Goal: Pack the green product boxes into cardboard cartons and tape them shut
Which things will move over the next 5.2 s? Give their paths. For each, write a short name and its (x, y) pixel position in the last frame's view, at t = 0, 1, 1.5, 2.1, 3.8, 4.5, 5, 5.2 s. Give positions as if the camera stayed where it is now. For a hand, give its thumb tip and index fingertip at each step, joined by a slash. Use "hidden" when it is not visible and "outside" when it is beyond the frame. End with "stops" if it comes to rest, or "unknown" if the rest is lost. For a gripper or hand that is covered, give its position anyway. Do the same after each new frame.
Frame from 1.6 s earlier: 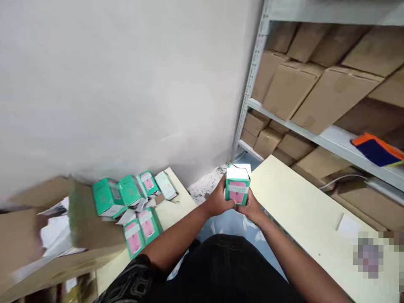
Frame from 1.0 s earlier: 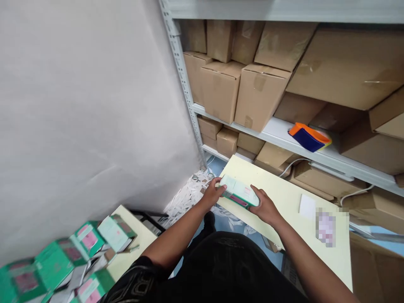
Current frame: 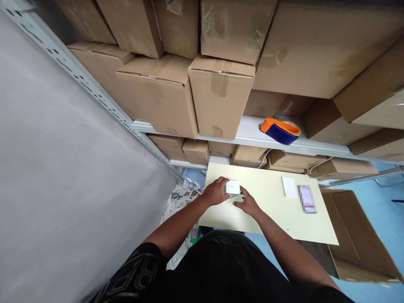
green product box: (233, 191) (239, 187) (235, 187) (232, 183) (233, 188) (231, 182) stops
white tumbler: hidden hidden hidden hidden (219, 179) (216, 191) (231, 197) (232, 202)
left hand: (229, 197)/(231, 182) (220, 201)/(225, 195) (228, 204)/(227, 195) (226, 189)/(225, 178) (210, 175)/(206, 162) (205, 185)/(205, 169) (220, 187)/(214, 169) (230, 192)/(224, 176)
right hand: (235, 203)/(238, 186) (231, 200)/(238, 181) (231, 199)/(237, 183) (228, 186)/(232, 185) (230, 196)/(236, 177) (236, 194)/(240, 179) (234, 216)/(241, 198) (243, 216)/(238, 204)

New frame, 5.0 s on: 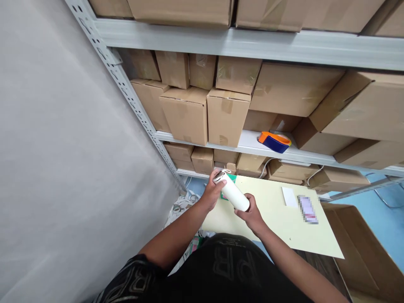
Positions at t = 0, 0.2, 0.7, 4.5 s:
white tumbler: (233, 193) (234, 197) (243, 195) (270, 217)
left hand: (224, 181)/(219, 169) (233, 185)/(227, 175) (248, 187)/(242, 179) unknown
right hand: (236, 210)/(242, 197) (244, 210)/(240, 202) (249, 212)/(244, 201) (271, 214)/(273, 203)

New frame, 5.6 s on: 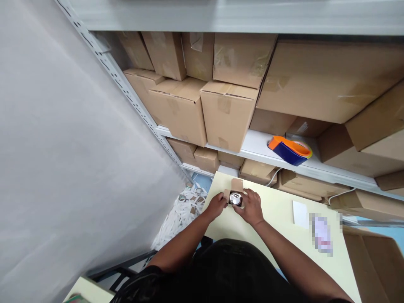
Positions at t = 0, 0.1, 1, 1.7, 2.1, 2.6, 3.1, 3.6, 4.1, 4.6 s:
green product box: (235, 196) (234, 195) (233, 196) (232, 197) (232, 198) (227, 188) (226, 181) stops
orange and blue tape dispenser: (289, 150) (289, 150) (289, 150) (289, 150) (289, 150) (289, 150) (289, 150) (286, 149) (281, 223) (283, 227)
left hand: (226, 198)/(226, 201) (225, 197)/(225, 200) (225, 201)/(229, 190) (226, 205)/(230, 198) (227, 210)/(226, 193) (224, 199)/(226, 186) (217, 194)/(217, 184) (205, 220)/(207, 220) (214, 225)/(217, 224) (237, 264)/(239, 258)
right hand: (235, 205)/(238, 194) (235, 205)/(239, 192) (236, 203)/(240, 192) (236, 204)/(235, 196) (234, 212)/(236, 200) (227, 204)/(230, 190) (245, 184)/(248, 177) (291, 161)/(295, 155) (283, 236)/(286, 234) (289, 250)/(289, 241)

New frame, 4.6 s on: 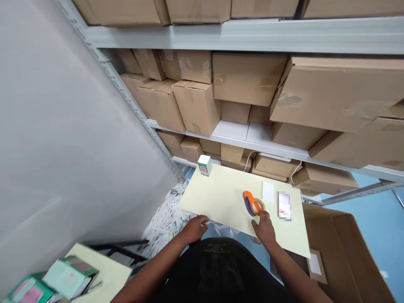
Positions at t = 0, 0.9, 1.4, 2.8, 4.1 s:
left hand: (206, 226)/(209, 223) outside outside unknown
right hand: (254, 220)/(256, 213) (181, 244)/(186, 232) outside outside outside

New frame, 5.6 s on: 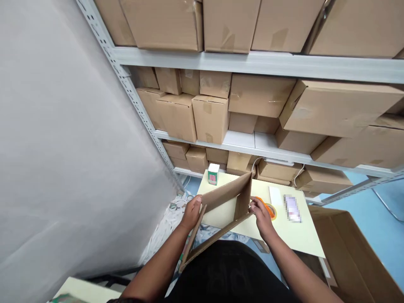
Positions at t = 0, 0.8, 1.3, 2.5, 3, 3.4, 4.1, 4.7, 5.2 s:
orange and blue tape dispenser: (265, 208) (265, 208) (265, 208) (264, 209) (266, 204) (250, 189) (220, 190) (231, 195) (230, 197)
brown cardboard carton: (218, 215) (226, 203) (226, 204) (228, 201) (231, 203) (228, 203) (227, 209) stops
left hand: (199, 196)/(206, 197) (207, 187)/(202, 175) (204, 183)/(208, 180) (214, 192)/(219, 191) (217, 192)/(220, 193) (211, 184)/(215, 185) (209, 184)/(209, 188) (191, 185)/(191, 189) (192, 185)/(193, 189)
right hand: (252, 204)/(249, 198) (265, 202)/(249, 202) (253, 207)/(254, 201) (262, 219)/(265, 217) (267, 211)/(267, 212) (258, 183)/(260, 193) (221, 182)/(232, 191) (231, 187)/(243, 194) (236, 209)/(235, 190)

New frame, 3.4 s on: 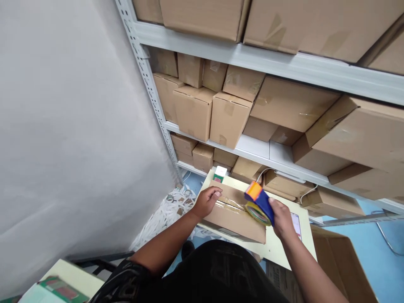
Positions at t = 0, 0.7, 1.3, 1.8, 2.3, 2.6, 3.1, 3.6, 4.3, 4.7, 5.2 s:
orange and blue tape dispenser: (259, 204) (226, 200) (237, 207) (237, 209) (233, 208) (236, 204) (234, 205) (233, 202) (229, 201) (235, 198) (273, 210)
left hand: (219, 193)/(223, 192) (217, 191)/(216, 195) (196, 187)/(196, 192) (198, 188)/(197, 191) (195, 188)/(195, 192) (196, 189)/(196, 192) (196, 189)/(195, 192) (199, 188)/(198, 193) (207, 186)/(210, 182) (216, 186)/(219, 178) (217, 185)/(219, 176)
right hand: (270, 200)/(270, 211) (231, 193)/(241, 204) (240, 199)/(251, 209) (244, 225)/(244, 203) (243, 220)/(240, 198) (246, 216)/(242, 192) (246, 218)/(239, 193) (246, 210)/(240, 191) (240, 211)/(235, 193) (244, 208)/(240, 190) (281, 217)/(275, 198)

